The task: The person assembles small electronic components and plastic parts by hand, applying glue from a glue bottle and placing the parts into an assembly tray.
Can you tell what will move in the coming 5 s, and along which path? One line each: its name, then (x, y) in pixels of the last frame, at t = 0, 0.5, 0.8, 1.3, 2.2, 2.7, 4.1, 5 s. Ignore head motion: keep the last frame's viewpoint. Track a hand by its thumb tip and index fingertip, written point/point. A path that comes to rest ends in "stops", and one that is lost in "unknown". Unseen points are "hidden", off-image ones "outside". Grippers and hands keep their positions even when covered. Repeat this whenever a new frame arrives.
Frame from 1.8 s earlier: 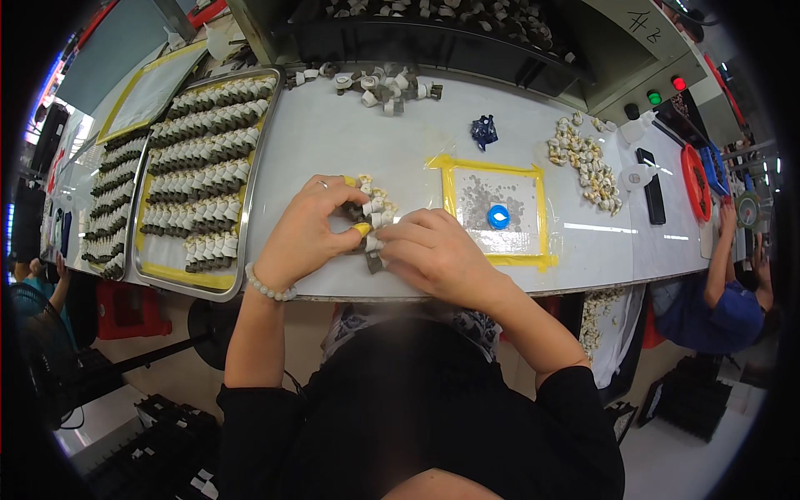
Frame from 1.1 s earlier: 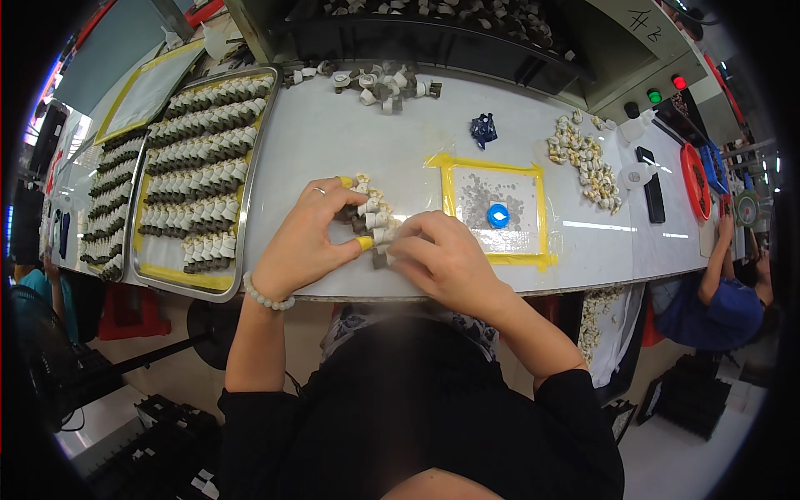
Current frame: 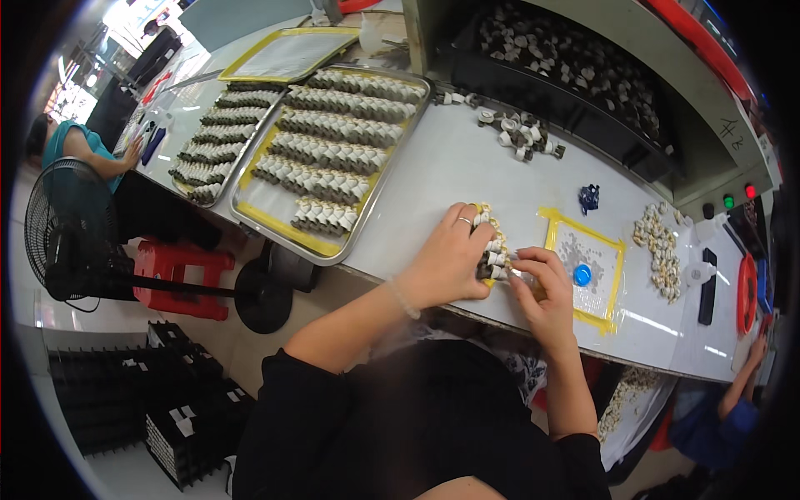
row of white and olive figurines: (491, 245) (300, 212) (267, 208) (270, 204) stops
white and olive figurine body: hidden hidden hidden hidden hidden hidden (521, 247) (541, 279)
white and gold figurine head: hidden hidden hidden hidden hidden hidden (613, 296) (581, 274)
handful of white and olive figurine bodies: (522, 134) (522, 134) (522, 134) (522, 134) (522, 134) (514, 143) (517, 168) (517, 168)
left hand: (483, 279)/(490, 235) (317, 243)/(291, 205) (273, 223)/(253, 201) (277, 222)/(262, 201) (439, 198)/(445, 155) (501, 174)/(519, 147) (525, 260)/(536, 239) (526, 278)/(534, 263)

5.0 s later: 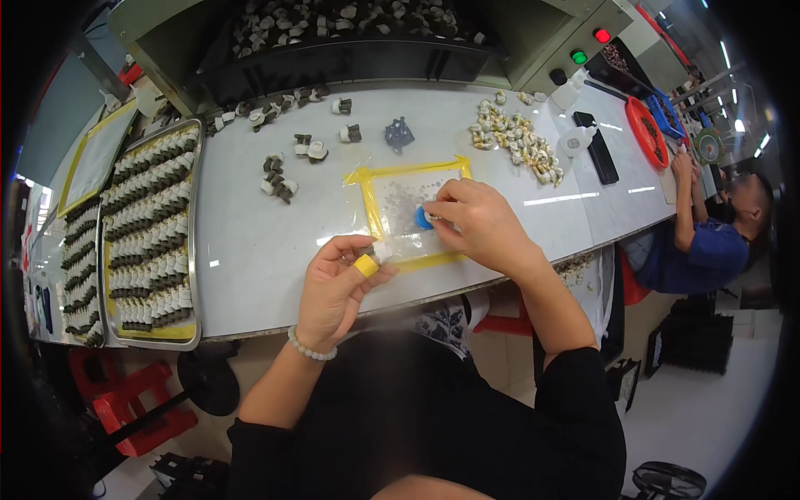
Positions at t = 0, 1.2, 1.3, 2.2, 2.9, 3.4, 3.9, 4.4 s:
white and olive figurine body: (376, 252) (395, 261) (394, 259) hidden (283, 258) stops
white and gold figurine head: (430, 216) (408, 253) (406, 255) hidden (285, 239) stops
white and olive figurine body: hidden hidden hidden (284, 193) (392, 251) (394, 250) (395, 249) (401, 251)
white and gold figurine head: hidden hidden hidden (476, 194) (466, 209) (428, 217) (431, 215) (420, 243)
left hand: (364, 257)/(367, 237) (384, 266)/(385, 251) (382, 269)/(382, 255) (287, 208)/(280, 183) (390, 267)/(385, 238) (384, 260)/(385, 234) (385, 260)/(384, 239) (386, 261)/(386, 240)
right hand: (442, 223)/(433, 208) (418, 263)/(405, 243) (419, 262)/(406, 242) (478, 204)/(477, 181) (478, 219)/(470, 201) (441, 224)/(430, 210) (441, 223)/(430, 207) (428, 251)/(416, 227)

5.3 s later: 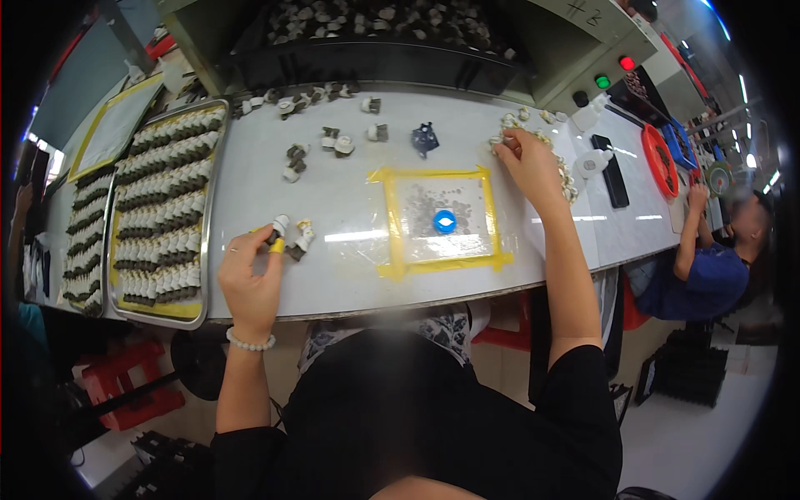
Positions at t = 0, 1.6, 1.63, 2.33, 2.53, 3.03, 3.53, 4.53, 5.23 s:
white and olive figurine body: (299, 246) (299, 246) (299, 246) (299, 246) (299, 246) (299, 246) (299, 246) (278, 243) (288, 255)
white and gold figurine head: (305, 227) (305, 227) (305, 227) (305, 227) (305, 227) (305, 227) (305, 227) (287, 223) (300, 238)
white and olive figurine body: (292, 171) (388, 252) (392, 253) (417, 252) (418, 255) (390, 254) (273, 238) (266, 234) (278, 236)
white and gold figurine head: (499, 145) (446, 223) (446, 223) (441, 244) (433, 251) (409, 246) (271, 221) stops
left hand: (274, 247)/(269, 227) (373, 260)/(382, 233) (381, 264)/(389, 237) (400, 259)/(406, 239) (402, 263)/(408, 244) (372, 271)/(368, 246) (270, 252)/(262, 227) (282, 255)/(276, 224) (298, 264)/(280, 234)
right hand: (502, 150)/(505, 138) (461, 228)/(451, 217) (461, 228)/(451, 218) (448, 253)/(440, 228) (442, 259)/(432, 235) (433, 269)/(421, 240) (348, 251)/(330, 220) (331, 249)/(316, 228) (340, 247)/(327, 215)

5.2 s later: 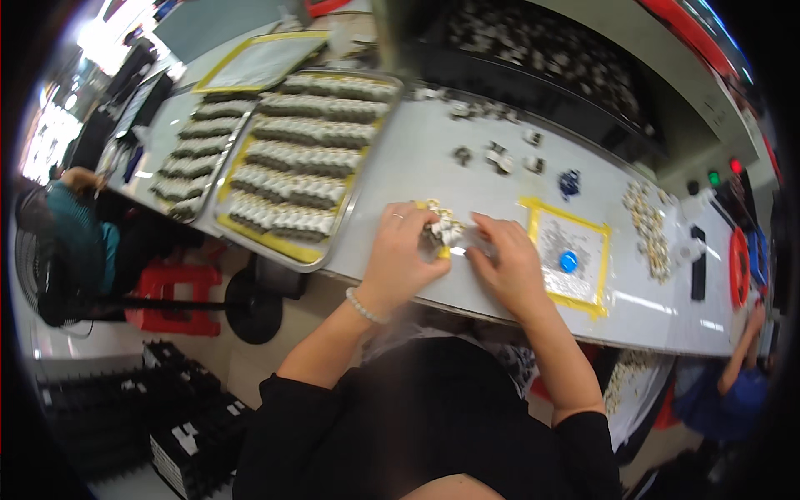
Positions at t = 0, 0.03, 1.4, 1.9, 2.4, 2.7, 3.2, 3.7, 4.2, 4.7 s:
white and olive figurine body: hidden hidden hidden hidden hidden hidden hidden hidden (433, 185) (416, 193)
bunch of white and olive figurine bodies: (471, 109) (471, 109) (471, 109) (471, 109) (462, 108) (470, 107) (477, 116) (485, 165) (476, 164) (476, 164)
left hand: (436, 250)/(433, 218) (433, 252)/(429, 218) (226, 201)/(206, 184) (460, 161)/(450, 120) (457, 111)/(444, 97) (470, 113)/(459, 101) (477, 116)/(471, 104) (445, 166)/(448, 146) (413, 197)/(428, 179) (413, 206)/(419, 188)
right hand: (476, 250)/(478, 218) (478, 251)/(481, 219) (483, 250)/(482, 222) (584, 366)/(589, 358) unknown

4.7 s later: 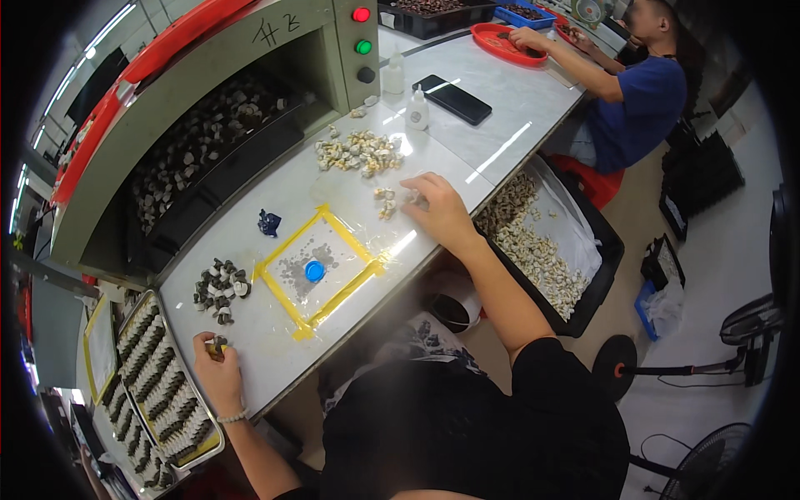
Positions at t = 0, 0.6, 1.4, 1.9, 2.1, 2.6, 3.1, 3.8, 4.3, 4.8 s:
white and olive figurine body: (218, 345) (273, 323) (281, 335) (289, 320) (294, 314) (293, 310) (300, 307) (306, 320) (244, 357) (244, 357)
white and gold figurine head: (412, 197) (357, 244) (352, 240) (321, 266) (318, 271) (314, 264) (321, 290) (325, 308) (247, 341) (247, 341)
white and gold figurine head: hidden hidden hidden hidden hidden hidden hidden hidden (383, 216) (359, 225)
left hand: (225, 354)/(215, 340) (277, 335)/(273, 315) (297, 348)/(281, 326) (305, 330)/(295, 313) (307, 323)/(298, 306) (308, 321)/(299, 303) (309, 322)/(302, 307) (311, 335)/(308, 322) (245, 348)/(228, 337) (234, 333)/(220, 316)
right hand: (406, 207)/(403, 185) (370, 249)/(358, 238) (363, 242)/(356, 233) (333, 264)/(319, 257) (329, 268)/(318, 265) (327, 267)/(315, 260) (329, 291)/(314, 279) (337, 306)/(319, 295) (382, 220)/(384, 209) (366, 230)/(358, 218)

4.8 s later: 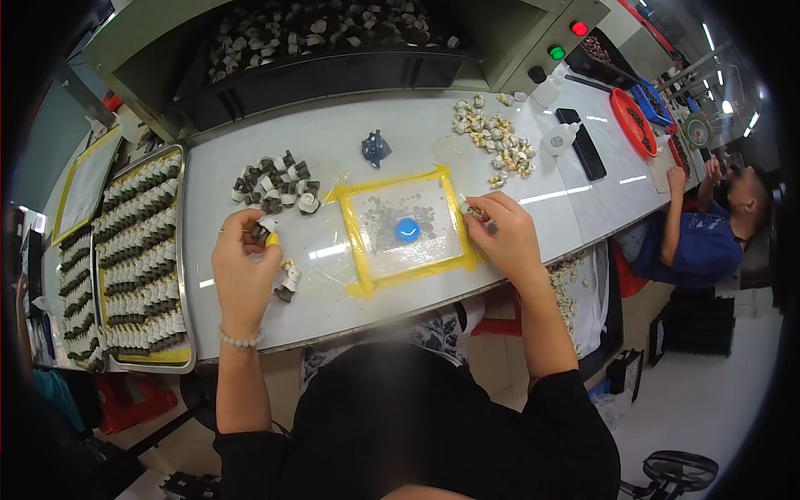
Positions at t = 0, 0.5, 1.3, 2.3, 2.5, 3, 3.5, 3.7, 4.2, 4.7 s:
white and olive figurine body: (262, 227) (367, 270) (383, 264) (297, 262) (257, 273) hidden hidden hidden (271, 283) (271, 283)
white and gold figurine head: (469, 209) (413, 229) (416, 242) (310, 250) (263, 259) (273, 264) stops
white and olive figurine body: (308, 200) (308, 200) (308, 200) (308, 200) (308, 200) (308, 200) (312, 213) (328, 220) (362, 269) (380, 265)
white and gold figurine head: hidden hidden hidden hidden (498, 183) (460, 219) (449, 223) (420, 227) (412, 229) (416, 236)
left hand: (270, 246)/(264, 218) (368, 283)/(362, 254) (372, 275)/(370, 255) (297, 282)/(290, 262) (256, 288)/(248, 271) (288, 255)/(280, 228) (316, 226)/(308, 207) (335, 237)/(328, 215) (364, 278)/(368, 248) (372, 277)/(369, 255)
right hand: (473, 218)/(472, 203) (426, 235)/(417, 222) (423, 249)/(412, 230) (472, 211)/(470, 197) (502, 185)/(509, 172) (468, 226)/(465, 207) (458, 232)/(452, 215) (433, 232)/(423, 216) (425, 236)/(416, 225) (425, 245)/(414, 224)

